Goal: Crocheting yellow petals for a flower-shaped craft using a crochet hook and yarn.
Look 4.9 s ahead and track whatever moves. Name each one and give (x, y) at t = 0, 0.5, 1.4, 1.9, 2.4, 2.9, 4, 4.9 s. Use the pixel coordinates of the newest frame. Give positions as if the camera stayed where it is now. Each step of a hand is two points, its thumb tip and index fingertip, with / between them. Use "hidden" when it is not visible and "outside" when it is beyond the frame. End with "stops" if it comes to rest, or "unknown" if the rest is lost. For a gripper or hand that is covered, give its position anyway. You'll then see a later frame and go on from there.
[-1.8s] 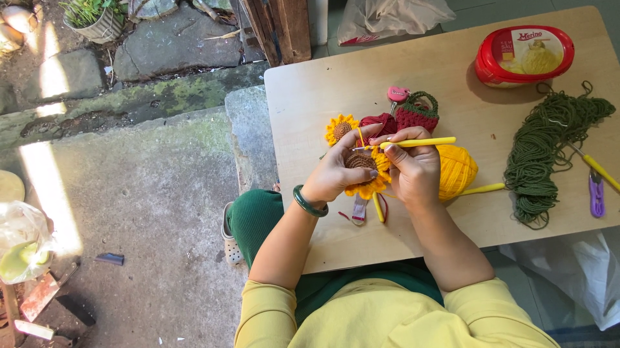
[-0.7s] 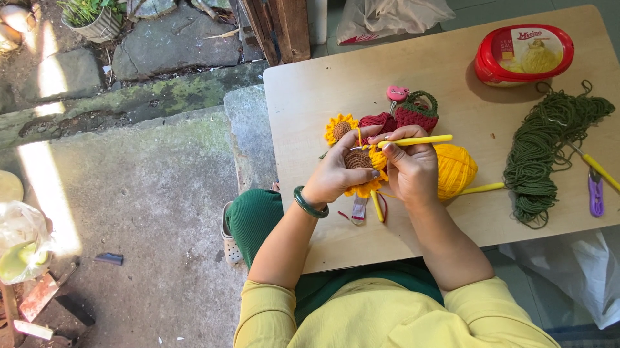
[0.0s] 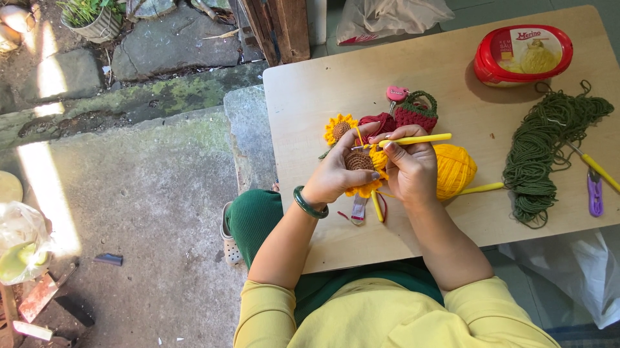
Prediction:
yellow-handled crochet hook: (404, 141) (404, 141) (403, 142) (403, 141) (378, 115) (375, 114) (377, 110) (397, 131)
left hand: (380, 179)/(377, 123) (381, 179)/(373, 113) (375, 160)/(375, 124) (371, 153)/(375, 164) (356, 137)/(365, 146) (358, 139)/(365, 143) (358, 142)/(365, 144) (369, 154)/(369, 153)
right hand: (389, 144)/(393, 142) (390, 143)/(393, 141) (381, 144)/(388, 142) (379, 146)/(385, 144) (373, 149)/(377, 141) (377, 148)/(375, 144) (377, 148)/(375, 148) (385, 147)/(386, 131)

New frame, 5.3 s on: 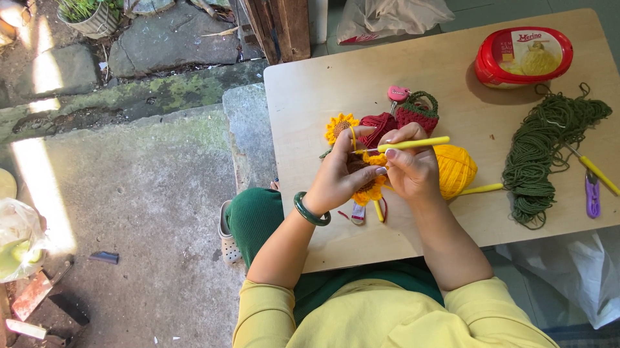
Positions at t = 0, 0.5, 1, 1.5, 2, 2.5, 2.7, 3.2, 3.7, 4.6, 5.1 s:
yellow-handled crochet hook: (403, 145) (403, 165) (394, 169) (417, 152) (410, 178) (428, 175) (427, 160) (424, 156) (412, 160) (425, 149) (415, 151)
unfinished crocheted sunflower: (368, 178) (363, 177) (360, 168) (383, 176) (381, 174) (390, 177) (387, 174) (388, 174) (374, 178) (384, 173) (378, 184)
left hand: (384, 171)/(374, 130) (378, 175)/(369, 127) (370, 165)/(357, 118) (377, 167)/(359, 117) (379, 161)/(357, 119) (389, 172)/(360, 130) (384, 163)/(365, 115) (380, 169)/(345, 107) (358, 142)/(350, 112) (366, 158)/(349, 146) (359, 158)/(353, 153)
right hand: (388, 151)/(397, 143) (383, 165)/(386, 160) (372, 158)/(372, 152) (397, 153)/(400, 148) (391, 163)/(395, 161) (409, 170)/(412, 162) (412, 160)/(413, 152) (407, 156)/(408, 152) (389, 163)/(390, 160) (412, 151)/(411, 145) (405, 157)/(402, 151)

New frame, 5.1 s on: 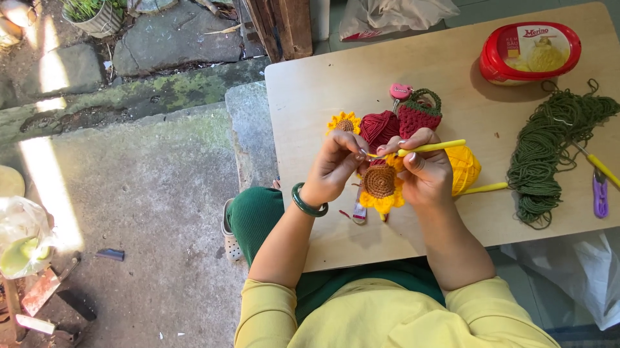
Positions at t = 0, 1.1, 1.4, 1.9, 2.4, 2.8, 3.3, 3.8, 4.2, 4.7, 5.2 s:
yellow-handled crochet hook: (418, 149) (418, 150) (419, 149) (422, 148) (421, 147) (421, 146) (432, 152) (436, 152) (431, 146) (436, 155) (430, 190)
unfinished crocheted sunflower: (381, 183) (382, 172) (382, 173) (371, 174) (370, 178) (366, 182) (362, 188) (363, 188) (363, 184) (361, 184) (355, 167)
left hand: (361, 156)/(355, 151) (384, 165)/(377, 139) (383, 167)/(381, 137) (369, 163)/(375, 146) (374, 169)/(377, 150) (371, 173)/(378, 155) (368, 179)/(379, 164) (372, 182)/(382, 165) (368, 177)/(378, 156) (366, 175)/(376, 158) (362, 166)/(368, 156)
right hand: (408, 155)/(405, 149) (401, 151)/(402, 146) (400, 151)/(402, 147) (402, 154)/(402, 149) (406, 155)/(404, 151) (406, 153)/(404, 149) (411, 163)/(408, 160) (415, 164)/(412, 163) (412, 155)/(409, 153) (409, 163)/(406, 163) (396, 185)/(399, 181)

